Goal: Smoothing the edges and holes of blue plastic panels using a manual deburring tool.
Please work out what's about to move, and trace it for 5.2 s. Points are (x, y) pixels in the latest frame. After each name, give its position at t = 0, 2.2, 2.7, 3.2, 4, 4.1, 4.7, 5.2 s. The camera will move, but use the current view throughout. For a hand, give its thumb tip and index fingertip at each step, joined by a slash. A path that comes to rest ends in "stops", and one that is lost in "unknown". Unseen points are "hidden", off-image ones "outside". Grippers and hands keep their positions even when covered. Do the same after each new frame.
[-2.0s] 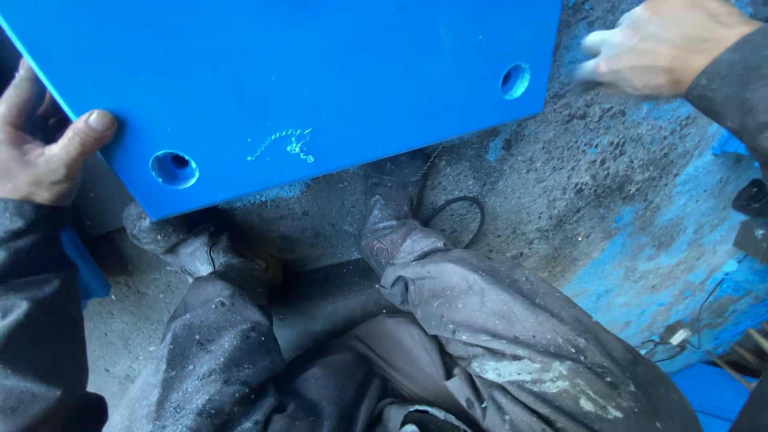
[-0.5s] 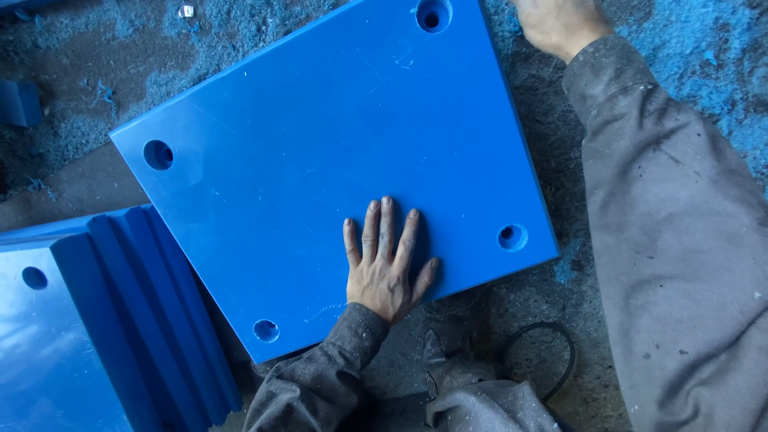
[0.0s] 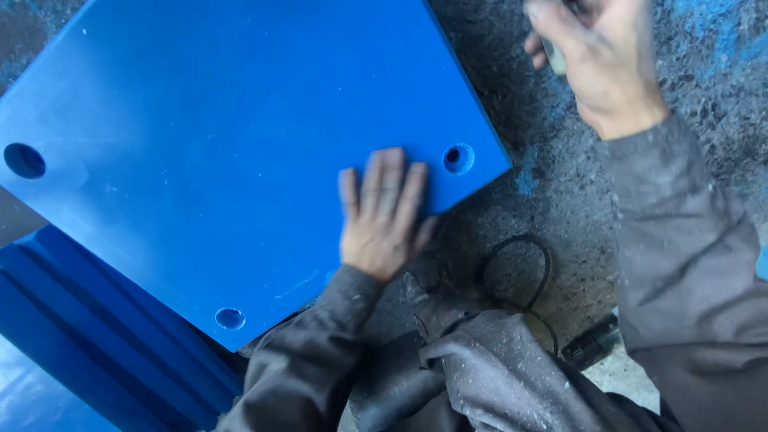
manual deburring tool: (554, 50) outside outside (600, 67) (478, 158) (477, 162) (464, 126) (485, 174)
right hand: (540, 9)/(532, 11) outside unknown

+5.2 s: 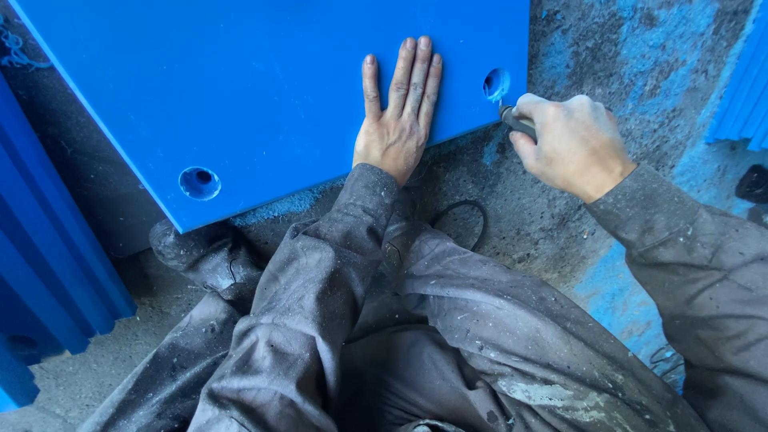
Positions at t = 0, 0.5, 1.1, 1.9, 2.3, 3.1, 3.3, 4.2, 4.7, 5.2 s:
manual deburring tool: (518, 122) (551, 62) (545, 97) (581, 76) (566, 85) (526, 62) (555, 36) (639, 88) (223, 290) (178, 269)
left hand: (420, 106)/(439, 56) (426, 102)/(441, 54) (423, 107)/(436, 57) (429, 96)/(441, 53) (429, 98)/(442, 53) (431, 91)/(449, 46) (430, 92)/(450, 48) (223, 225)/(154, 182) (266, 223)/(180, 183) (260, 216)/(174, 186)
right hand: (516, 130)/(520, 109) (543, 72)/(556, 59) (539, 111)/(545, 92) (578, 80)/(590, 65) (561, 100)/(578, 74) (522, 69)/(526, 50) (574, 49)/(590, 41) (596, 144)/(596, 116) (245, 308)/(212, 277) (188, 278)/(162, 259)

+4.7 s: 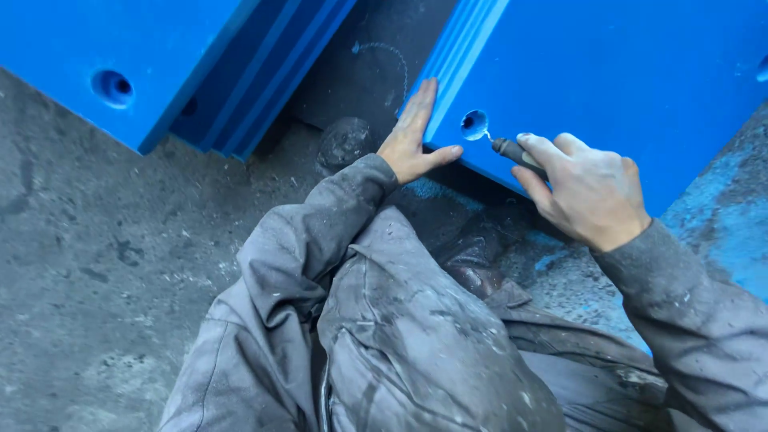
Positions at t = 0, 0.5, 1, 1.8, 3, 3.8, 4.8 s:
manual deburring tool: (516, 152) (494, 116) (486, 81) (489, 93) (481, 93) (599, 87) (591, 89)
left hand: (459, 154)/(432, 80) (463, 146)/(438, 77) (468, 139)/(441, 74) (468, 138)/(443, 74) (464, 137)/(438, 69) (453, 134)/(445, 74) (491, 107)/(484, 90)
right hand: (516, 175)/(522, 140) (520, 125)/(503, 101) (514, 86)/(496, 64) (517, 92)/(496, 73) (477, 104)/(477, 98) (594, 87)/(586, 82) (586, 86)/(581, 83)

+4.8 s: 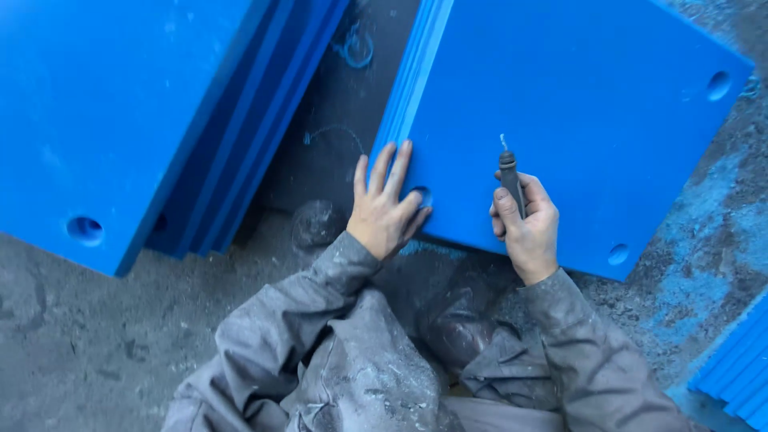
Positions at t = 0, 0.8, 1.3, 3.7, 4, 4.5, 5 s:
manual deburring tool: (511, 182) outside outside hidden (616, 253) (632, 243) (640, 247)
left hand: (425, 208)/(412, 197) (464, 83)/(411, 34) (464, 82)/(416, 36) (408, 102)/(371, 63) (398, 151)/(376, 116) (328, 139)/(319, 97) outside
right hand: (503, 185)/(503, 174) outside outside outside (629, 245)/(614, 238) (614, 242)/(616, 234) (605, 251)/(625, 259)

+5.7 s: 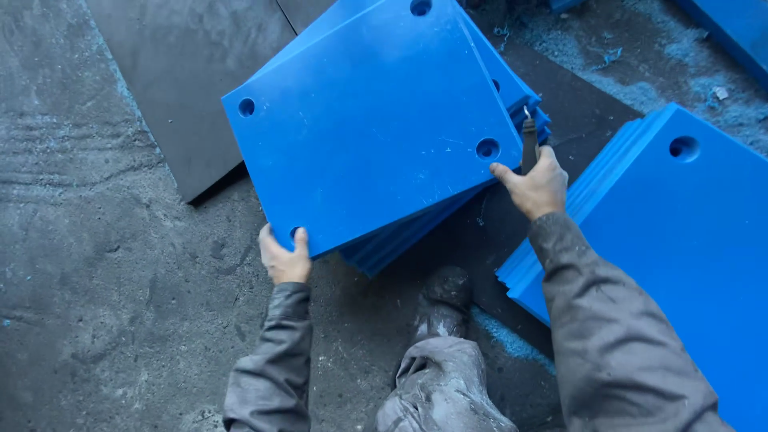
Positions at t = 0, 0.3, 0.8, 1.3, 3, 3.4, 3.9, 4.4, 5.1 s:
manual deburring tool: (529, 144) (544, 149) (745, 348) outside hidden outside outside outside outside
blue plastic panel with four holes: (372, 122) (388, 120) (579, 218) outside (767, 312) stops
left hand: (307, 227)/(271, 219) (293, 233)/(273, 232) (390, 218)/(373, 214) (589, 287)/(583, 232) (530, 255)/(530, 230) (627, 298)/(658, 252) (679, 406)/(746, 373) (682, 399)/(737, 360) (678, 399)/(727, 358)
right hand: (494, 166)/(528, 162) (512, 170)/(549, 157) (680, 358)/(708, 362) outside unknown

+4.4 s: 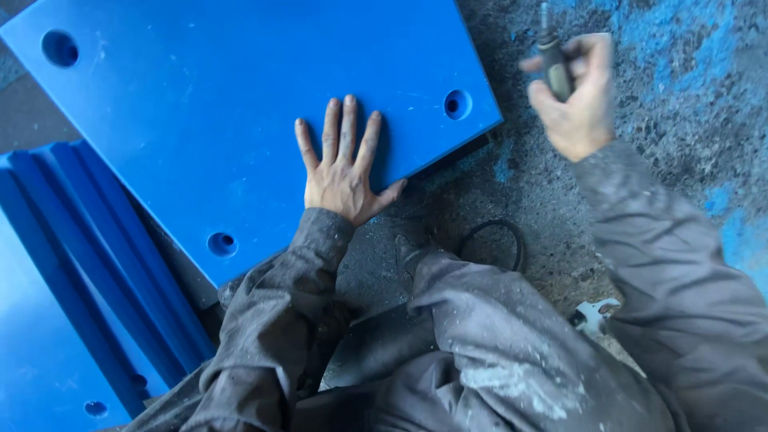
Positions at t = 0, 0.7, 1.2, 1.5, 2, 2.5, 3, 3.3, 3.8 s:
manual deburring tool: (556, 67) (524, 103) (489, 120) (488, 107) (499, 99) (474, 136) (486, 84) (486, 129) (532, 76)
left hand: (405, 187)/(377, 114) (405, 190)/(375, 119) (391, 179)/(388, 110) (392, 185)/(391, 113) (390, 176)/(395, 114) (384, 166)/(393, 111) (383, 170)/(393, 111) (383, 165)/(392, 110) (398, 188)/(392, 112)
right hand: (543, 82)/(566, 59) (506, 117)/(523, 89) (495, 132)/(489, 107) (494, 119)/(492, 94) (510, 107)/(511, 83) (489, 150)/(491, 139) (485, 97)/(493, 75) (485, 138)/(492, 122) (527, 79)/(551, 65)

